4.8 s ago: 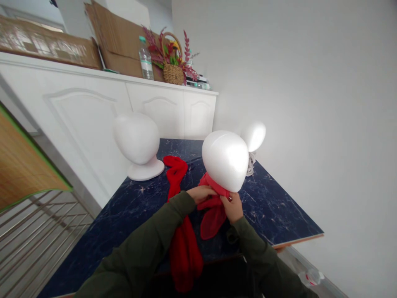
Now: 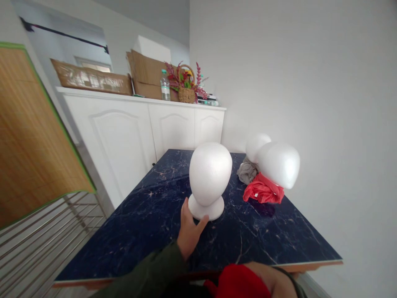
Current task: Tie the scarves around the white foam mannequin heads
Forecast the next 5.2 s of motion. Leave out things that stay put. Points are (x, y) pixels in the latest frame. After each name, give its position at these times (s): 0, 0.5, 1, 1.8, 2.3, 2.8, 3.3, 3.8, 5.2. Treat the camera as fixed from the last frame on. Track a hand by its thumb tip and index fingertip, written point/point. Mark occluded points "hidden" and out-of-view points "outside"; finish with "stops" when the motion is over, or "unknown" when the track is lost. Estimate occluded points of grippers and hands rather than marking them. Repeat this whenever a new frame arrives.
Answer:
white foam mannequin head: (210, 178) (209, 179) (209, 179) (209, 179) (209, 179) (209, 179) (209, 179) (209, 179) (234, 178)
bright red scarf: hidden outside (203, 250) (203, 254) (242, 157) (238, 215) (237, 216) (210, 237) (208, 222)
left hand: (206, 217)/(189, 200) (175, 297)/(169, 294) (165, 246)/(172, 228) (138, 223)/(120, 250) (164, 111)/(163, 111) (182, 168)/(178, 175) (207, 220)/(210, 216) (213, 221)/(221, 217) (199, 212)/(203, 200)

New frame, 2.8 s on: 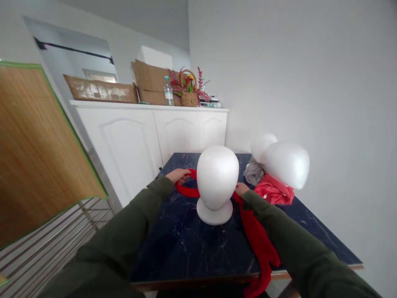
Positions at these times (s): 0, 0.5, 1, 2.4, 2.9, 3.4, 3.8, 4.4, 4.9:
white foam mannequin head: (217, 181) (217, 181) (217, 181) (242, 180) (329, 207) (324, 202) (320, 201) stops
bright red scarf: (248, 217) (247, 218) (221, 239) (218, 225) (303, 248) (304, 238) stops
left hand: (190, 171)/(187, 178) (217, 223)/(219, 219) (223, 224)/(231, 219) (208, 214)/(211, 202) (284, 238)/(292, 228) (280, 249)/(280, 228) (233, 233)/(237, 227) (211, 203)/(210, 206) (209, 200)/(209, 205)
right hand: (231, 184)/(232, 185) (243, 212)/(245, 210) (216, 223)/(216, 216) (246, 213)/(239, 210) unknown

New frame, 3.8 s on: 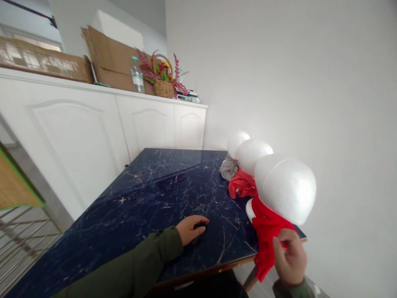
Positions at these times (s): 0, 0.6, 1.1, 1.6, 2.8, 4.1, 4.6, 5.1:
left hand: (205, 229)/(210, 223) (183, 201)/(183, 205) (181, 199)/(182, 204) (180, 201)/(182, 203) (173, 203)/(178, 194) unknown
right hand: (276, 237)/(279, 240) (178, 199)/(173, 204) (178, 200)/(172, 204) (177, 199)/(173, 204) (178, 201)/(180, 186) unknown

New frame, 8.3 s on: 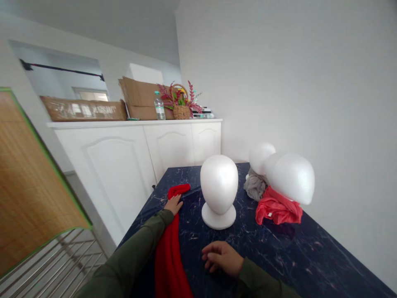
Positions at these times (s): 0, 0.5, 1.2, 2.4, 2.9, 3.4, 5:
white foam mannequin head: (219, 188) (218, 188) (164, 174) (160, 176) stops
white foam mannequin head: (289, 180) (289, 180) (289, 180) (290, 179) (293, 191) (272, 208) (272, 208)
bright red scarf: (170, 244) (196, 237) stops
coral pink scarf: (278, 209) (278, 209) (278, 209) (276, 207) (265, 218) (249, 227) (205, 247)
left hand: (186, 192)/(186, 188) (211, 214)/(211, 195) (171, 190)/(163, 182) (233, 235)/(229, 215) (284, 245)/(267, 211) (218, 227)/(222, 220) (200, 202)/(197, 189)
right hand: (207, 257)/(202, 254) (233, 221)/(233, 205) (227, 223)/(224, 209) (299, 201)/(292, 205) unknown

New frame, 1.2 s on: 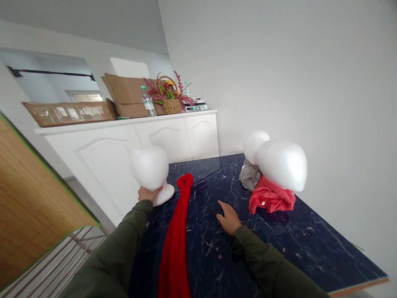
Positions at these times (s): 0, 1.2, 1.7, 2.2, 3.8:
white foam mannequin head: (282, 167) (281, 167) (273, 180) (252, 200) (252, 200)
coral pink scarf: (271, 198) (269, 195) (253, 206) (238, 216) (198, 237)
left hand: (162, 186)/(154, 179) (223, 226)/(219, 207) (271, 232)/(256, 201) (208, 220)/(213, 212) (191, 196)/(189, 183)
right hand: (219, 215)/(217, 201) (292, 188)/(286, 193) unknown

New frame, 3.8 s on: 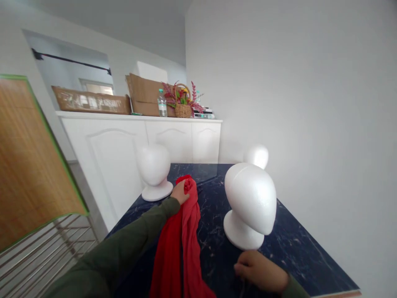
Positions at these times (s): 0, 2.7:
coral pink scarf: (192, 236) (189, 210)
left hand: (191, 195)/(190, 183) (209, 272)/(221, 258)

